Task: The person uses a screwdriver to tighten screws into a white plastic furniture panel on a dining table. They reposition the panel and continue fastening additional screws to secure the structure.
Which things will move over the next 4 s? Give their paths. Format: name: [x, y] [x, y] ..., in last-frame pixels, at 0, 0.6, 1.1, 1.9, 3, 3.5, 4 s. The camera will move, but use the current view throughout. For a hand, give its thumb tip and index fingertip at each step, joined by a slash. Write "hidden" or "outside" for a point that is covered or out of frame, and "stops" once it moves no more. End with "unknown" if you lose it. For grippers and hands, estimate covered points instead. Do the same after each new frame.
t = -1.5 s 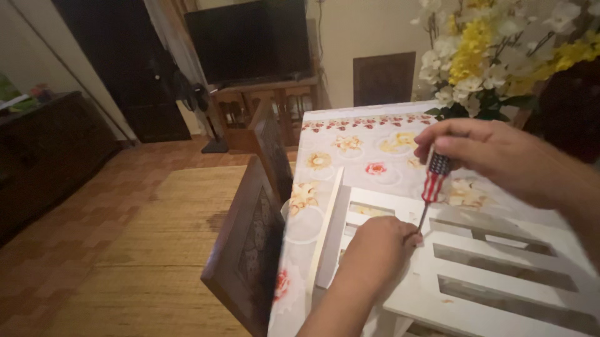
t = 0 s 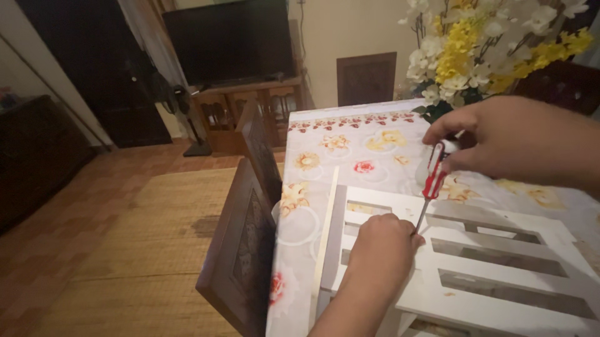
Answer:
screwdriver with stars-and-stripes handle: [432, 187] [441, 184] [438, 186] [450, 185] [440, 187] stops
left hand: [423, 240]/[409, 242] [422, 238]/[409, 240] [424, 232]/[418, 229] [421, 238]/[417, 238] stops
right hand: [450, 171]/[444, 147] [436, 153]/[470, 151] [449, 177]/[437, 169] [447, 153]/[448, 140] [468, 159]/[437, 158] [448, 157]/[463, 144] [454, 163]/[430, 152]

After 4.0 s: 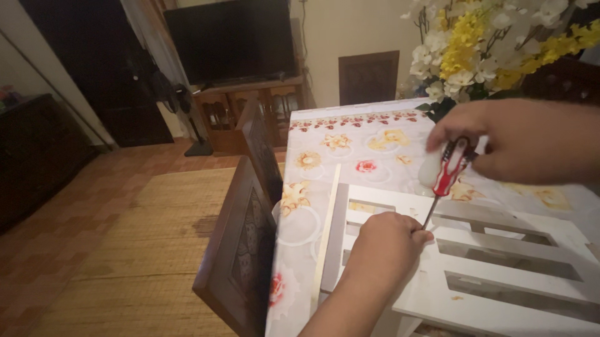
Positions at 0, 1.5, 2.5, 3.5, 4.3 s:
screwdriver with stars-and-stripes handle: [443, 183] [449, 182] [457, 184] [453, 183] [445, 179]
right hand: [463, 160]/[437, 149] [451, 188]/[417, 160] [458, 161]/[487, 144] [462, 173]/[471, 146] [466, 134]/[447, 124]

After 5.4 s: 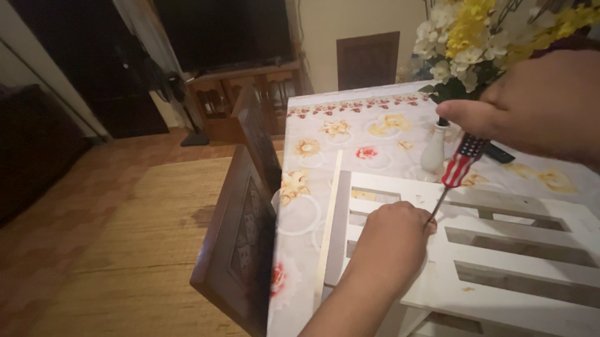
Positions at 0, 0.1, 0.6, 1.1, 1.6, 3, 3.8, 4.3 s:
right hand: [440, 117]/[497, 134] [449, 127]/[521, 143] [473, 146]/[497, 144] [470, 158]/[447, 130] [443, 129]/[500, 156] [454, 134]/[512, 141] [471, 145]/[505, 127] [458, 151]/[463, 122]

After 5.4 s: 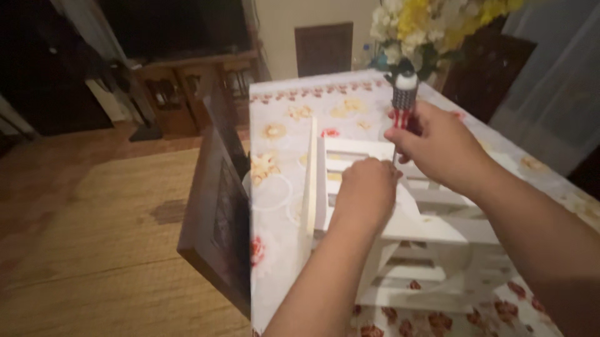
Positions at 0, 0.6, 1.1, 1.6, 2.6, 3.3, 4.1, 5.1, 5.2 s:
screwdriver with stars-and-stripes handle: [401, 118] [575, 62] [514, 100] [503, 103] [494, 109] [486, 124] [492, 109] stops
white slotted plastic furniture panel rack: [403, 201] [424, 201] [411, 204] [396, 204] stops
left hand: [399, 172]/[389, 180] [401, 193]/[387, 196] [447, 170]/[433, 168] [484, 146]/[481, 142] [475, 156]/[470, 154] [471, 152]/[466, 151] [476, 157]/[466, 157] stops
right hand: [384, 132]/[389, 121] [589, 32]/[571, 51] [520, 82]/[529, 78] [506, 95]/[503, 83] [506, 57]/[501, 65] [516, 47]/[529, 51] [485, 77]/[520, 82] [509, 85]/[507, 83] [522, 86]/[504, 93]

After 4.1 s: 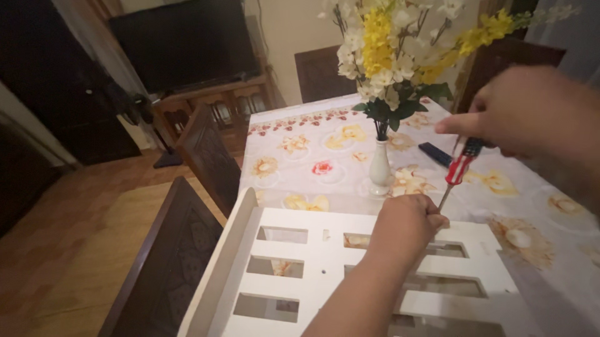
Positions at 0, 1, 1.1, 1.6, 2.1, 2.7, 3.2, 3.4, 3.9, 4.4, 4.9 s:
right hand: [445, 133]/[490, 137] [467, 148]/[469, 142] [489, 145]/[471, 150] [457, 142]/[502, 151] [474, 147]/[467, 149] [485, 141]/[452, 149] [467, 165]/[429, 144] [458, 156]/[414, 139] [494, 150]/[448, 157] [468, 137]/[464, 132] [456, 136]/[496, 123]

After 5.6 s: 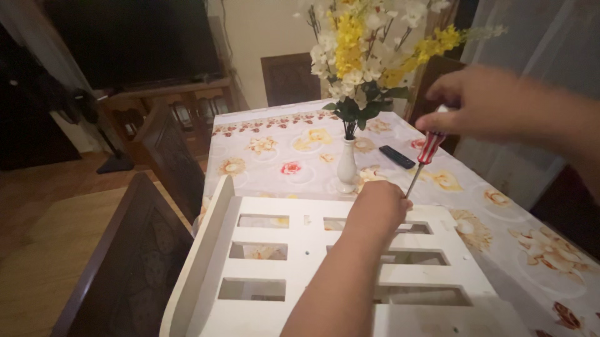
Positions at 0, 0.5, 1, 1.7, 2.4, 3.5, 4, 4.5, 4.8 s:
screwdriver with stars-and-stripes handle: [428, 150] [429, 155] [424, 157] [423, 158] [424, 160] [423, 161] [418, 166] [424, 163] [428, 164]
right hand: [420, 128]/[429, 98] [449, 132]/[431, 133] [421, 134]/[452, 139] [435, 138]/[430, 124] [441, 143]/[435, 124] [421, 124]/[469, 136] [433, 144]/[464, 137] [442, 151]/[423, 127] [436, 135]/[456, 128]

